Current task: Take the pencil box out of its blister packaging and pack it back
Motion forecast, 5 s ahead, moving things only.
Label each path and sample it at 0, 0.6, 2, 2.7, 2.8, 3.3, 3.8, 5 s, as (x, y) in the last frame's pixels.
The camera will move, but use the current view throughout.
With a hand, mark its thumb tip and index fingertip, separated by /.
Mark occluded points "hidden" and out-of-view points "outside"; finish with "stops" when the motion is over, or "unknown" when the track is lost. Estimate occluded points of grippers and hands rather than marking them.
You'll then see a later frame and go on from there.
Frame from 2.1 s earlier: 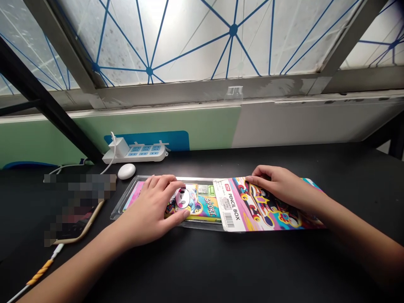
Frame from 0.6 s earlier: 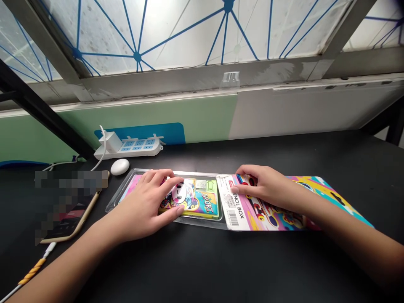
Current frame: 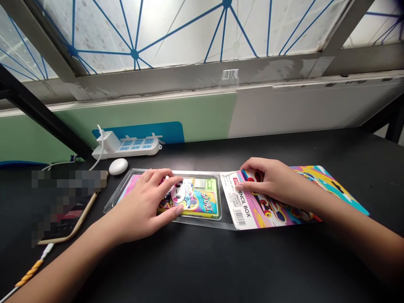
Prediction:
colorful printed backing card: (290, 200) (282, 211) (210, 212) (213, 205) (217, 204) (216, 203) (216, 204) (207, 189)
clear plastic blister tray: (172, 199) (179, 210) hidden hidden hidden hidden hidden hidden
green cartoon pencil box: (170, 196) (178, 209) hidden hidden hidden hidden hidden hidden
left hand: (181, 208)/(185, 181) (188, 222)/(183, 171) (124, 161)/(151, 157) (140, 166)/(151, 156) (153, 179)/(154, 160) (157, 178)/(154, 158) (156, 172)/(158, 162) (144, 163)/(148, 162)
right hand: (235, 184)/(243, 179) (229, 190)/(237, 187) (152, 199)/(162, 157) (252, 146)/(237, 156) (248, 149)/(238, 158) (232, 172)/(234, 178) (228, 177)/(236, 183) (242, 174)/(254, 169)

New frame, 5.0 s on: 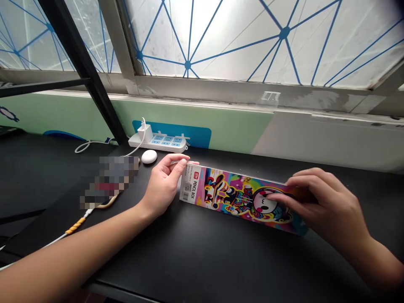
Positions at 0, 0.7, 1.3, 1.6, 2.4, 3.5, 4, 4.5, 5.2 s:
colorful printed backing card: (240, 197) (214, 215) (218, 226) (216, 226) (233, 217) (236, 168) (232, 179) (225, 189) (232, 194)
clear plastic blister tray: hidden (215, 197) (218, 204) (218, 204) (231, 196) (232, 186) (231, 187) hidden hidden
green cartoon pencil box: hidden (215, 193) (219, 202) (220, 202) (229, 194) (232, 189) (231, 187) (225, 205) hidden
left hand: (188, 160)/(188, 160) (197, 197)/(205, 182) (185, 220)/(209, 188) (183, 221)/(208, 188) (193, 206)/(210, 171) (200, 180)/(196, 153) (198, 185)/(200, 176) (200, 198)/(208, 189) (187, 173)/(191, 164)
right hand: (273, 192)/(287, 190) (260, 217)/(254, 216) (256, 209)/(253, 202) (251, 224)/(243, 188) (265, 204)/(257, 177) (266, 198)/(273, 170) (266, 202)/(262, 189) (258, 208)/(242, 195) (248, 220)/(235, 193)

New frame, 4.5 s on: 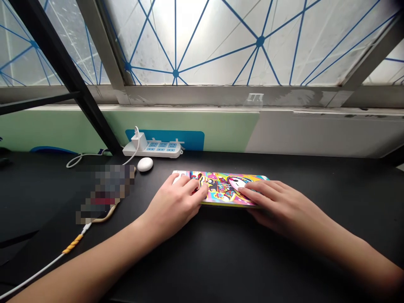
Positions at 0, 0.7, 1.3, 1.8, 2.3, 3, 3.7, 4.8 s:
colorful printed backing card: (222, 189) (229, 193) (240, 196) (253, 195) (250, 189) (258, 188) (282, 190) (240, 239)
clear plastic blister tray: hidden hidden hidden (188, 186) (180, 184) (189, 184) (198, 186) (204, 179)
green cartoon pencil box: (224, 205) hidden hidden (187, 186) (184, 183) (194, 183) (198, 185) (201, 180)
left hand: (199, 200)/(206, 190) (184, 177)/(188, 167) (194, 177)/(191, 169) (175, 171)/(175, 164) (190, 181)/(193, 174) (195, 185)/(199, 174) (197, 187)/(200, 174) (191, 181)/(197, 174)
right hand: (254, 203)/(238, 193) (247, 216)/(232, 191) (250, 233)/(234, 191) (272, 229)/(252, 191) (242, 210)/(230, 187) (259, 200)/(240, 187) (256, 200)/(240, 191) (183, 282)/(175, 246)

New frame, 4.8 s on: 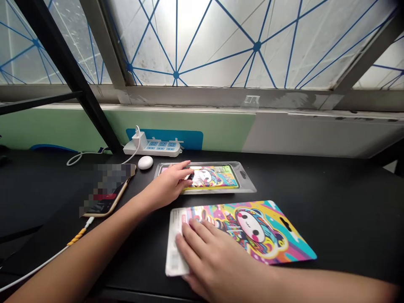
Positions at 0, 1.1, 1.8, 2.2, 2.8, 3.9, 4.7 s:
colorful printed backing card: (237, 233) (221, 216) stops
clear plastic blister tray: (203, 178) (216, 178) (216, 179) (218, 178) (212, 182) stops
green cartoon pencil box: (201, 178) (211, 179) (212, 180) (212, 178) (212, 180) (212, 181) (214, 171)
left hand: (191, 179)/(197, 172) (193, 183)/(193, 171) (192, 182)/(194, 170) (193, 182)/(194, 170) (194, 182)/(194, 170) (193, 182)/(192, 164) (187, 177)/(186, 165)
right hand: (183, 270)/(176, 239) (176, 240)/(178, 228) (183, 246)/(174, 222) (185, 230)/(183, 231) (227, 185)/(224, 172) (231, 173)/(232, 175) (245, 181)/(238, 169)

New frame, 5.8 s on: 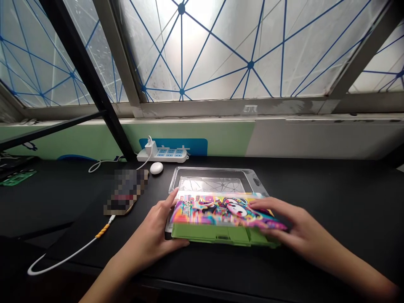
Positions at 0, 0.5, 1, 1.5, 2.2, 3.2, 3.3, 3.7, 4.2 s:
green cartoon pencil box: (224, 222) (226, 221) (232, 220) (229, 217) (223, 210) (228, 200) (229, 199) (231, 203) (230, 206)
left hand: (182, 238)/(177, 189) (184, 242)/(181, 193) (190, 231)/(187, 207) (193, 228)/(188, 203) (188, 227)/(189, 191) (203, 221)/(199, 175) (202, 222)/(199, 176) (194, 219)/(198, 192) (185, 196)/(193, 195)
right hand: (261, 225)/(253, 210) (276, 219)/(256, 206) (266, 234)/(259, 211) (260, 207)/(259, 195) (250, 207)/(243, 198) (230, 186)/(229, 188) (231, 184)/(230, 186) (247, 234)/(248, 239) unknown

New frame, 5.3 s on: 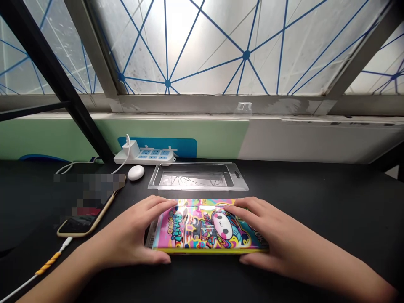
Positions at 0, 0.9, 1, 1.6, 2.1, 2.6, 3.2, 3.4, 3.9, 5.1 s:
colorful printed backing card: (151, 234) (151, 234) (151, 234) (215, 232) (232, 261) (282, 216) (284, 210) (283, 211) (288, 213) (285, 229)
clear plastic blister tray: (197, 177) (197, 177) (201, 180) (190, 177) (187, 190) (192, 205) (191, 209) (191, 209) (192, 210) (208, 219)
green cartoon pencil box: (211, 226) (198, 179) (198, 179) (189, 177) (186, 189) (186, 204) (189, 208) (188, 208) (188, 209) (203, 217)
left hand: (165, 258)/(177, 202) (181, 185)/(179, 171) (182, 189)/(178, 171) (183, 190)/(182, 170) (178, 187)/(182, 186) (180, 193)/(171, 202) (188, 219)/(196, 198) (185, 221)/(196, 201) (181, 221)/(193, 201) (157, 167)/(172, 168)
right hand: (245, 253)/(224, 208) (213, 191)/(207, 179) (207, 208)/(202, 193) (196, 223)/(203, 207) (214, 219)/(226, 220) (249, 188)/(261, 199) (254, 183)/(260, 192) (251, 184)/(258, 192) (257, 185)/(268, 191) (255, 209)/(262, 206)

